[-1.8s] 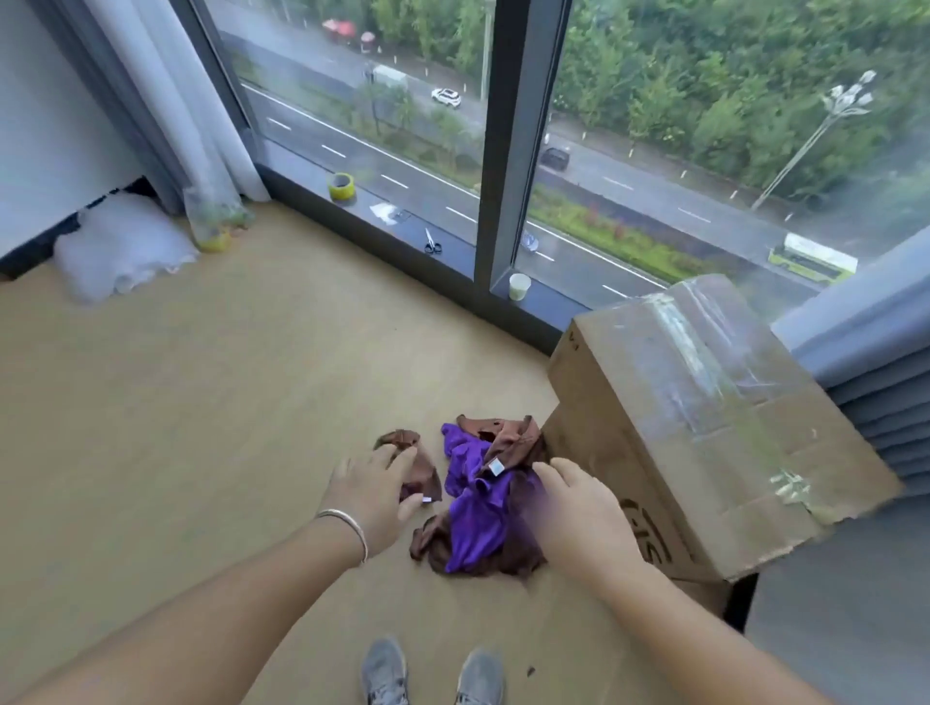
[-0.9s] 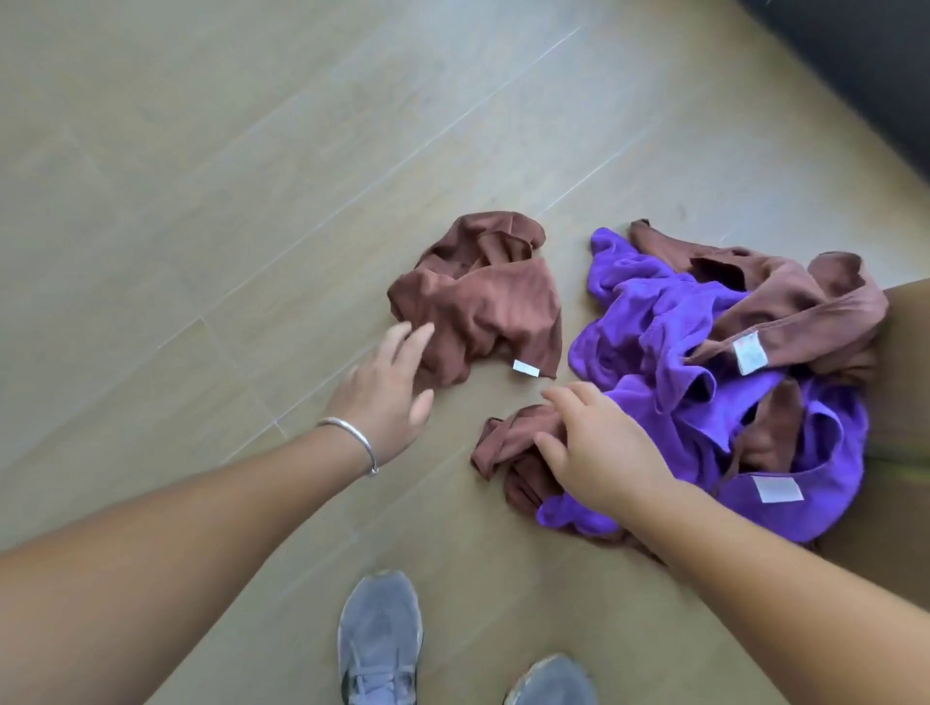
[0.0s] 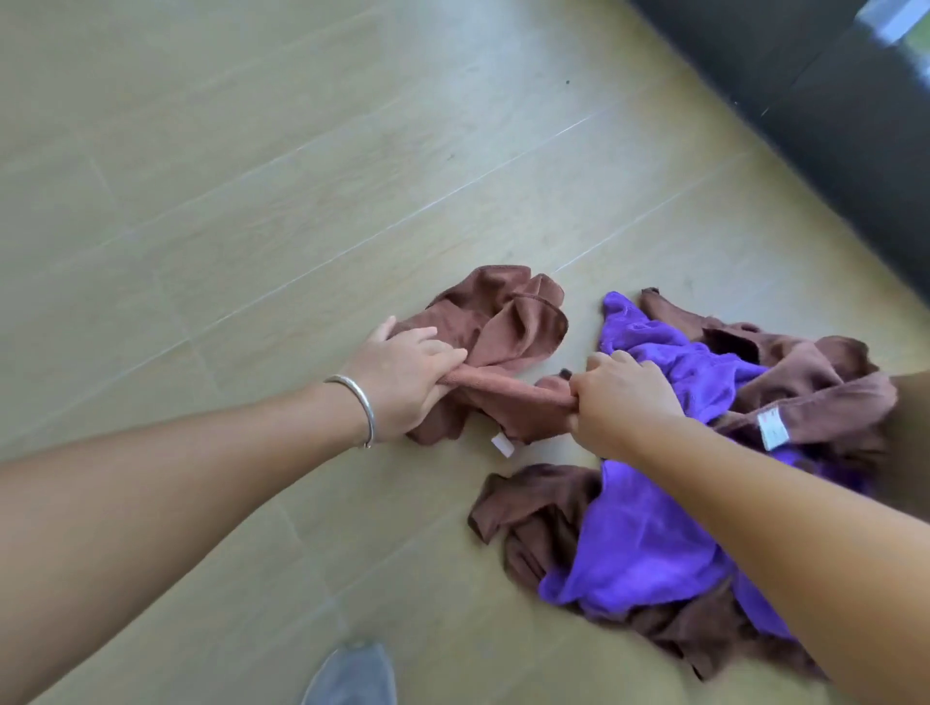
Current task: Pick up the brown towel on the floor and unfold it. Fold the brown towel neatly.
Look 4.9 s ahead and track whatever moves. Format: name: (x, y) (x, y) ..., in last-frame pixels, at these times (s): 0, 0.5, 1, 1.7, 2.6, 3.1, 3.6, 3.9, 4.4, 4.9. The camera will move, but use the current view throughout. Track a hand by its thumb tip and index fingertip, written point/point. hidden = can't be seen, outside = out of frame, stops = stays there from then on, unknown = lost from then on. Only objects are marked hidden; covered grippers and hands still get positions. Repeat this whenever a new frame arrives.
brown towel: (491, 356) (173, 455) hidden outside hidden hidden outside outside (191, 593) (129, 535)
left hand: (455, 372)/(468, 345) outside unknown
right hand: (570, 403)/(570, 396) (390, 423)/(349, 386) unknown

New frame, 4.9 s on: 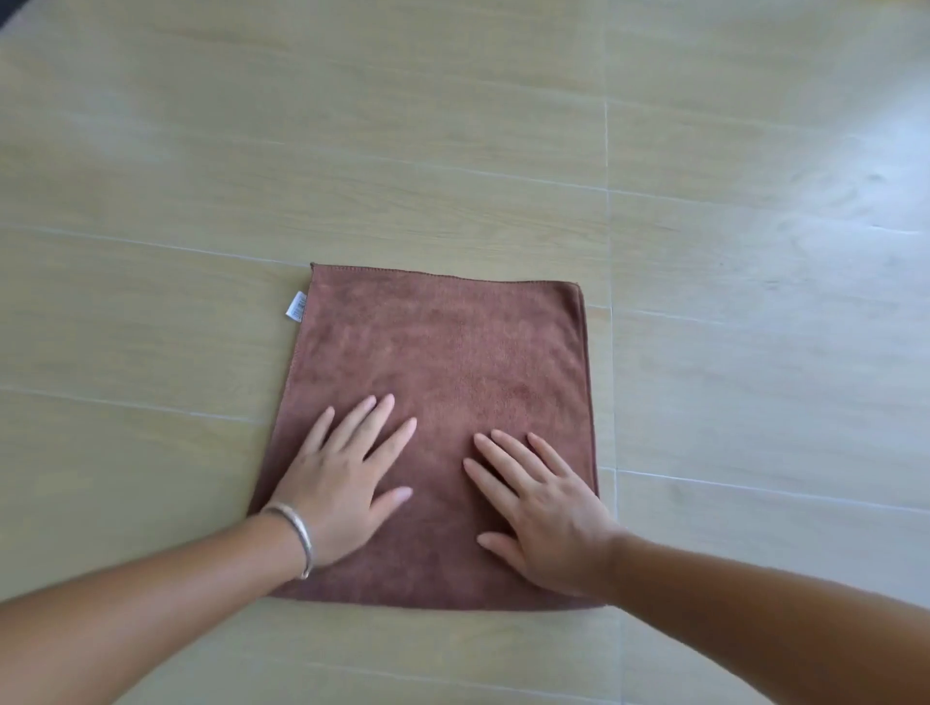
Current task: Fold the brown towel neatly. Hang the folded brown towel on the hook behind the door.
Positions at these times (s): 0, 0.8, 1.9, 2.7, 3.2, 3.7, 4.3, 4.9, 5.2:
left hand: (405, 488)/(404, 424) (206, 607)/(250, 526) unknown
right hand: (482, 536)/(476, 464) (573, 588)/(586, 547) unknown

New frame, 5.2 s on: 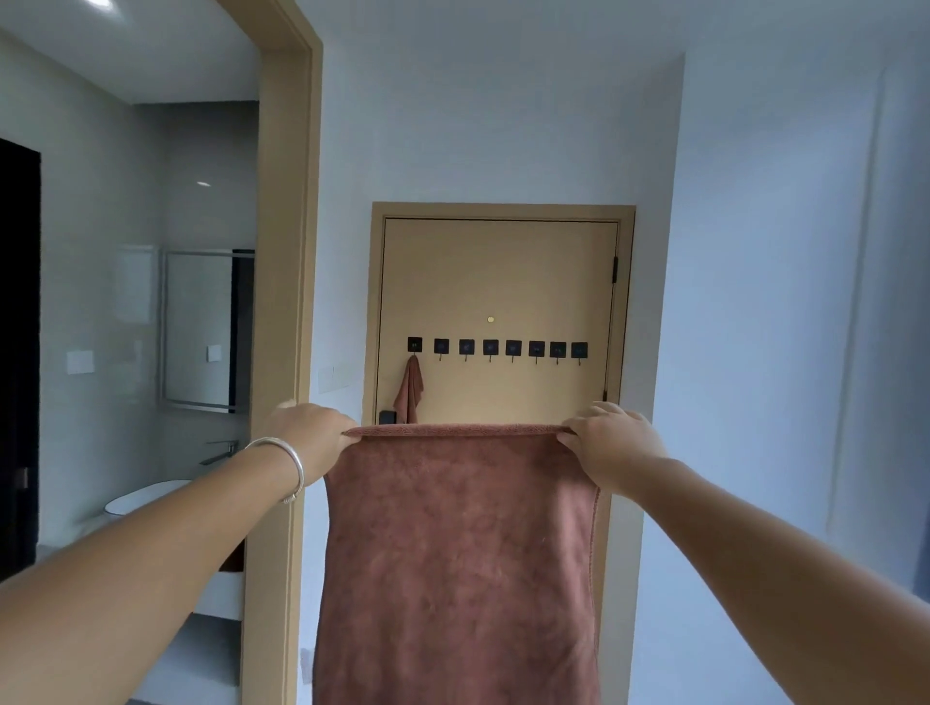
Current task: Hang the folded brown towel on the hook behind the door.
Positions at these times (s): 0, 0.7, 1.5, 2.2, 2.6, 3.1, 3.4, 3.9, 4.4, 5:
brown towel: (459, 567) (414, 471) (433, 424) (419, 401) (424, 394) (432, 386) (431, 381) (433, 390) stops
left hand: (355, 419)/(338, 450) (355, 397)/(343, 416) (389, 381)/(381, 392) (390, 366)/(387, 373) (397, 359)/(399, 368) (408, 361)/(414, 360) (414, 356)/(422, 352) (427, 371)/(431, 372) (427, 369)/(429, 372) (464, 352)/(470, 349)
right hand: (559, 426)/(560, 428) (485, 398)/(491, 402) (478, 382)/(480, 387) (459, 367)/(466, 372) (461, 361)/(463, 367) (464, 359)/(454, 362) (452, 353)/(448, 349) (445, 369)/(445, 368) (446, 370)/(444, 369) (491, 359)/(488, 354)

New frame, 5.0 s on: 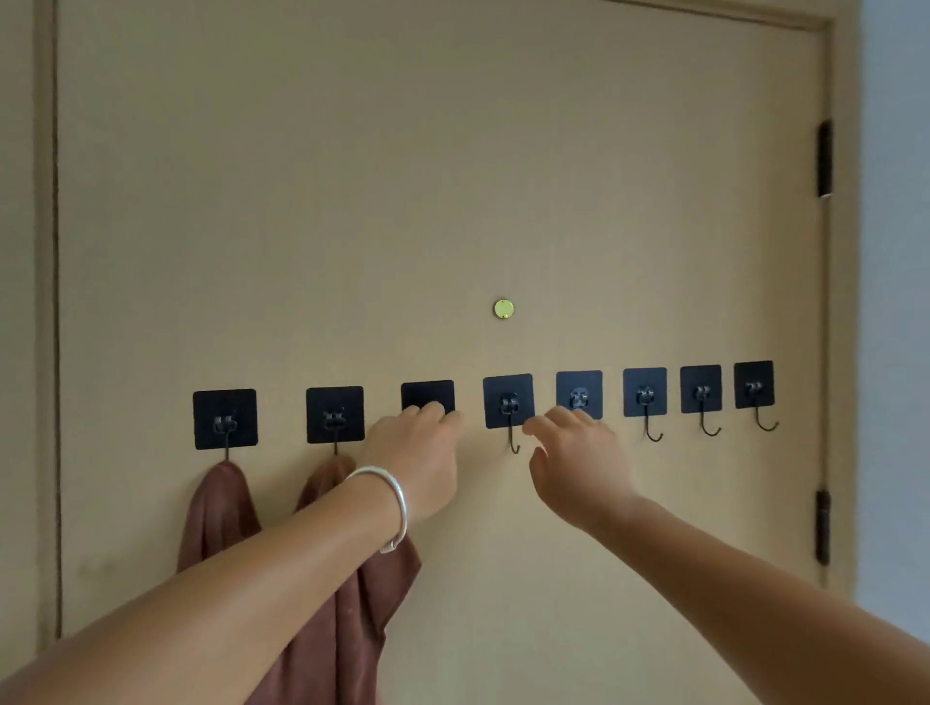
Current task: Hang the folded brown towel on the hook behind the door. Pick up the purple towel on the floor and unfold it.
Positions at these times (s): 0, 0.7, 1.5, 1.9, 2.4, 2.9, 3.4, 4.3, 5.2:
left hand: (442, 438)/(456, 420) (768, 501)/(769, 462) unknown
right hand: (544, 452)/(524, 431) outside unknown

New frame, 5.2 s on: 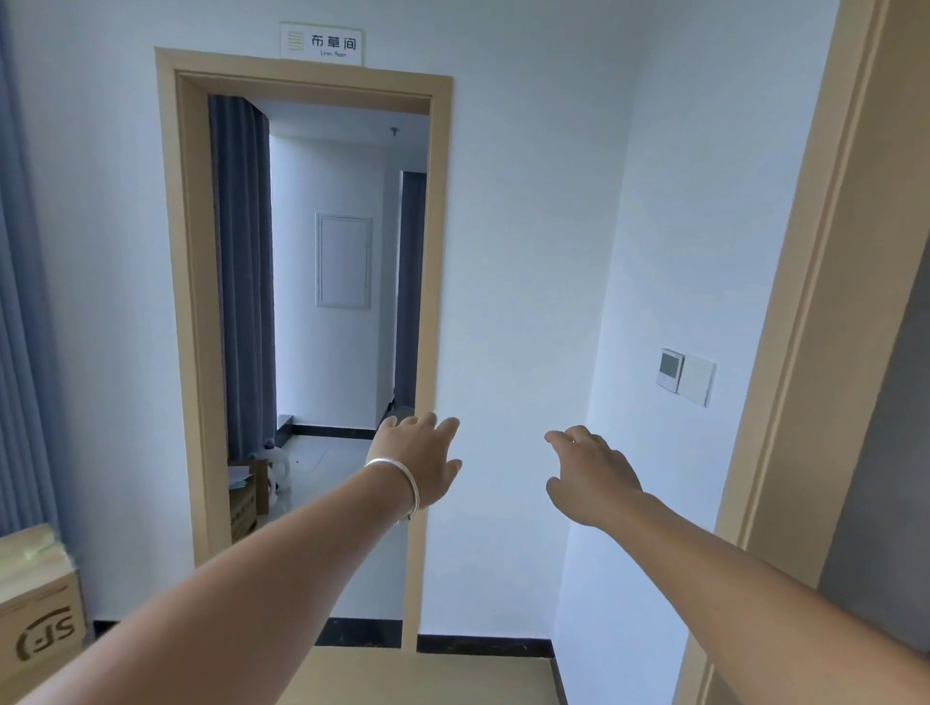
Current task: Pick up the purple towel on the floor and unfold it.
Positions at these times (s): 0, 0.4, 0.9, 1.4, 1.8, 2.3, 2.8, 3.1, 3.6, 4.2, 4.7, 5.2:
left hand: (459, 452)/(451, 423) (473, 409)/(465, 390) (470, 390)/(463, 375) (371, 364)/(365, 353) (250, 383)/(237, 371) (76, 454)/(40, 443) (2, 593)/outside outside outside outside outside outside
right hand: (560, 472)/(550, 430) (546, 418)/(538, 389) (530, 391)/(522, 370) (428, 363)/(421, 351) (311, 372)/(300, 359) (152, 413)/(129, 401) (64, 522)/(33, 526) (31, 603)/(2, 612) outside outside outside outside

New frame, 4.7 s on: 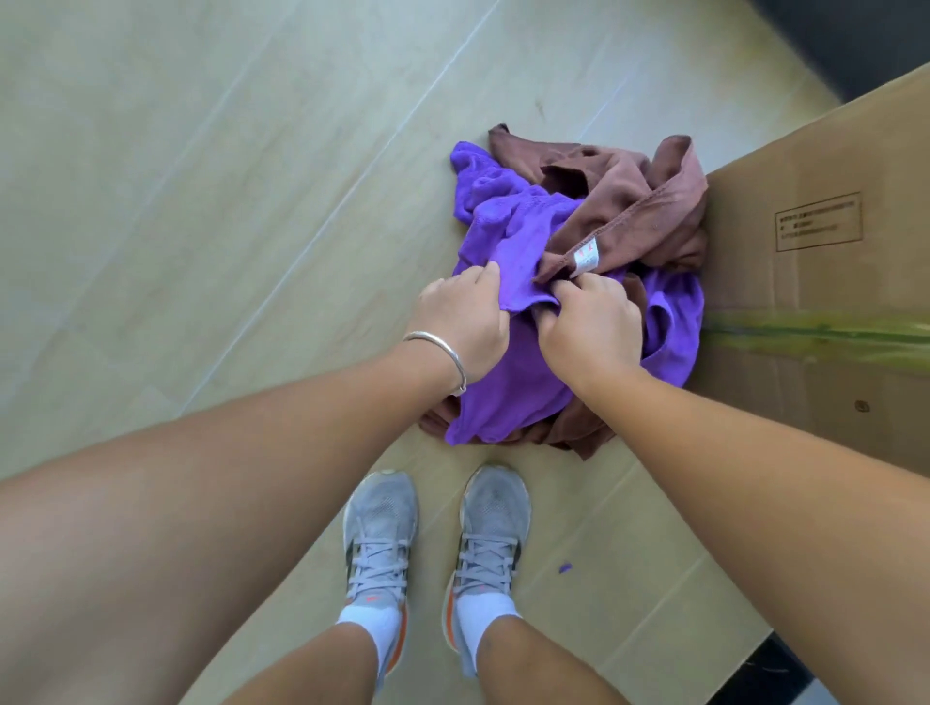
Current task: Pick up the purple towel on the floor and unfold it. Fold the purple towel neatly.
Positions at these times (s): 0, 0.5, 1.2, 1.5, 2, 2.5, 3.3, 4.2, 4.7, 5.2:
purple towel: (516, 240) (335, 158) hidden hidden hidden hidden outside (116, 493) (118, 478) (96, 474)
left hand: (495, 296)/(490, 272) (112, 124)/(162, 69) unknown
right hand: (545, 304)/(556, 302) (461, 94)/(437, 149) unknown

